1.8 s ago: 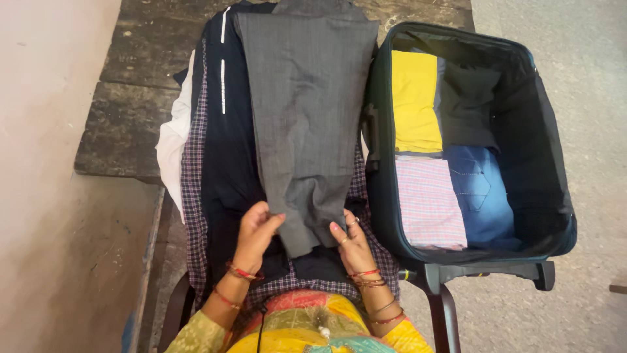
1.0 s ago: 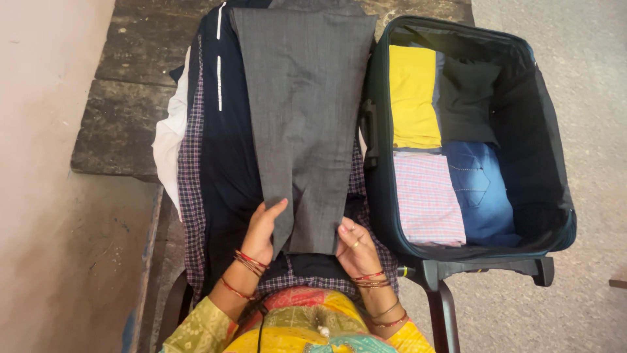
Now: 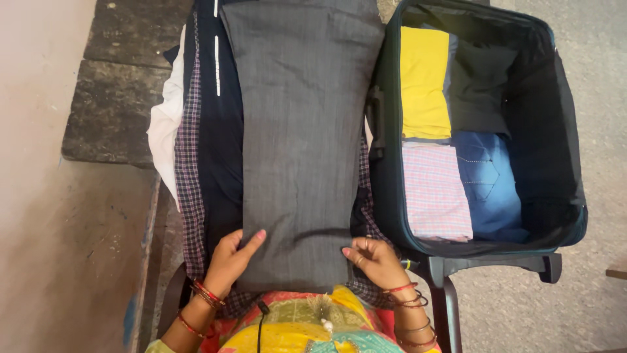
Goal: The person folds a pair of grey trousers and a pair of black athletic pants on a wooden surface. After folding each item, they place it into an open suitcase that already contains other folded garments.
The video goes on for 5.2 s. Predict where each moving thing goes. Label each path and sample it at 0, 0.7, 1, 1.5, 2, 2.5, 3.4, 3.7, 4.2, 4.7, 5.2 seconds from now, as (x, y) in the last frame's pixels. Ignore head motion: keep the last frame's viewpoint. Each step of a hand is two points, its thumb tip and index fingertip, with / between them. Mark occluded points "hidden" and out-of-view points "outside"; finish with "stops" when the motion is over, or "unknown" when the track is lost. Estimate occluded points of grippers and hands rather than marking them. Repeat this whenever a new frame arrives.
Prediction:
left hand: (262, 234)/(267, 235) (267, 254)/(268, 242) (249, 252)/(263, 241) (247, 261)/(265, 234) (257, 251)/(233, 258) (269, 240)/(241, 211) (247, 246)/(230, 249) (252, 249)/(238, 240) (236, 234)/(235, 239) (239, 235)/(232, 226) (249, 250)/(249, 239)
right hand: (344, 251)/(352, 261) (347, 251)/(357, 257) (343, 258)/(343, 238) (351, 259)/(336, 235) (344, 258)/(356, 260) (330, 247)/(355, 221) (367, 231)/(361, 227) (352, 234)/(350, 228) (343, 220)/(347, 200) (332, 229)/(344, 206) (347, 250)/(354, 221)

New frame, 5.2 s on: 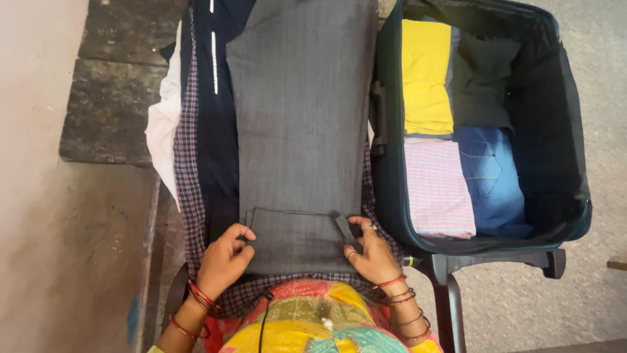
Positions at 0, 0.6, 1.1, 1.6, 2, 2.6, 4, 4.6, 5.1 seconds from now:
left hand: (249, 249)/(250, 237) (248, 246)/(253, 228) (248, 245)/(252, 228) (247, 247)/(252, 231) (257, 249)/(250, 235) (247, 254)/(250, 241) (256, 215)/(238, 199) (291, 217)/(282, 180) (256, 247)/(250, 200)
right hand: (348, 248)/(355, 219) (382, 272)/(406, 248) (371, 264)/(388, 232) (356, 259)/(369, 227) (341, 265)/(345, 231) (359, 254)/(340, 233) (350, 210)/(359, 197) (309, 216)/(321, 180) (331, 248)/(333, 207)

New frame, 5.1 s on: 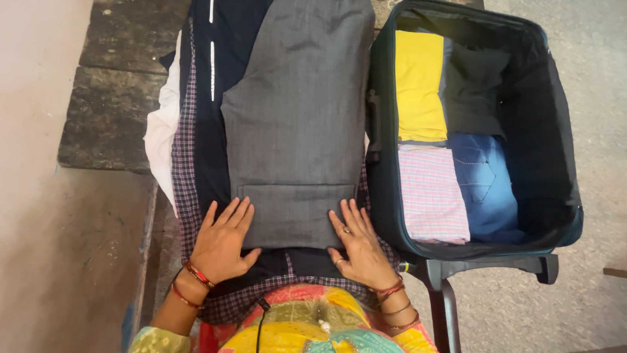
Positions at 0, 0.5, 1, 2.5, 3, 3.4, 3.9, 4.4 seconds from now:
left hand: (256, 250)/(251, 204) (243, 238)/(253, 215) (239, 266)/(246, 251) (248, 201)/(235, 208) (276, 212)/(266, 177) (273, 202)/(231, 173) (270, 160)/(235, 131) (260, 244)/(244, 197)
right hand: (331, 251)/(332, 211) (348, 240)/(332, 205) (353, 265)/(338, 245) (350, 204)/(358, 193) (318, 222)/(327, 194) (309, 224)/(329, 187) (307, 223)/(326, 186) (311, 240)/(322, 196)

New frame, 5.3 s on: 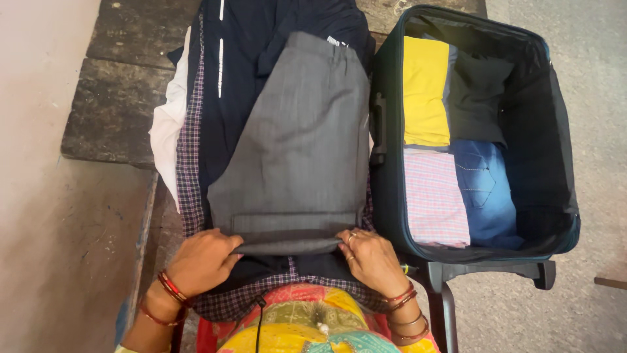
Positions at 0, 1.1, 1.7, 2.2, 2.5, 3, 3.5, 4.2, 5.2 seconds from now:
grey trousers: (299, 159) (306, 144) (302, 154) (302, 154) (300, 152) stops
left hand: (237, 257)/(241, 242) (243, 184)/(231, 180) (236, 185)/(231, 180) (241, 189)/(228, 173) (269, 196)/(256, 166) (294, 181)/(285, 143) (332, 191)/(330, 149) (267, 184)/(236, 146) (251, 170)/(227, 149)
right hand: (343, 244)/(342, 236) (347, 195)/(355, 190) (347, 201)/(354, 192) (352, 198)/(356, 186) (321, 206)/(329, 179) (314, 197)/(328, 162) (315, 199)/(329, 163) (310, 201)/(327, 164) (343, 183)/(341, 163)

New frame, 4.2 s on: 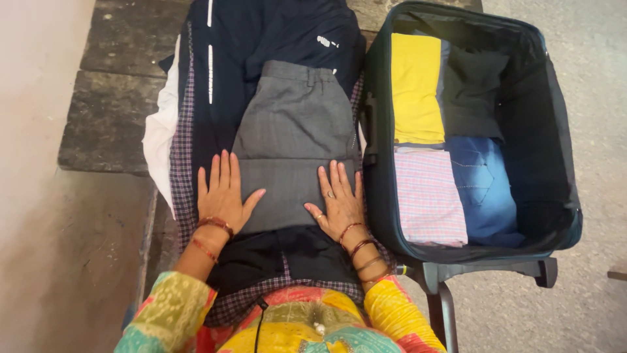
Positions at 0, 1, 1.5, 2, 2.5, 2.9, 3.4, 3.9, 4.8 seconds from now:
grey trousers: (291, 155) (292, 154) (292, 156) (292, 153) (292, 153) (288, 174) (289, 174) (279, 163) (279, 159)
left hand: (262, 191)/(230, 154) (245, 178)/(220, 157) (284, 221)/(266, 172) (266, 224)/(262, 192) (242, 221)/(250, 189) (241, 244)/(252, 225) (219, 194)/(227, 184) (299, 192)/(289, 153) (222, 181)/(213, 181)
right hand: (306, 206)/(322, 168) (339, 187)/(336, 167) (306, 211)/(321, 170) (322, 228)/(317, 183) (329, 224)/(319, 186) (341, 241)/(323, 211) (348, 203)/(337, 187) (329, 162)/(338, 138) (336, 144)/(332, 134)

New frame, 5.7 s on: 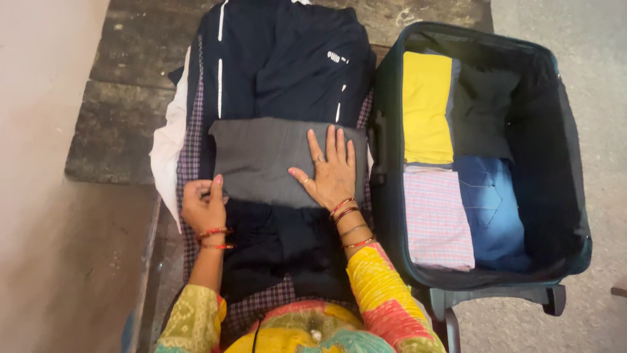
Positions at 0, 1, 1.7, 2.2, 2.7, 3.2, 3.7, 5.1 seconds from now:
grey trousers: (289, 163) (292, 169) (291, 168) (292, 165) (292, 192) (361, 155) (491, 199) (506, 119)
left hand: (217, 177)/(211, 184) (285, 213)/(243, 184) (288, 196)/(286, 196) (297, 197)/(286, 191) (294, 202)/(307, 194) (368, 206)/(387, 199) (486, 160)/(490, 170) (501, 157)/(494, 123)
right hand: (290, 170)/(311, 129) (311, 192)/(349, 156) (311, 198)/(340, 158) (326, 205)/(332, 173) (313, 250)/(328, 222) (439, 218)/(462, 177) (537, 209)/(531, 191) (527, 151)/(556, 128)

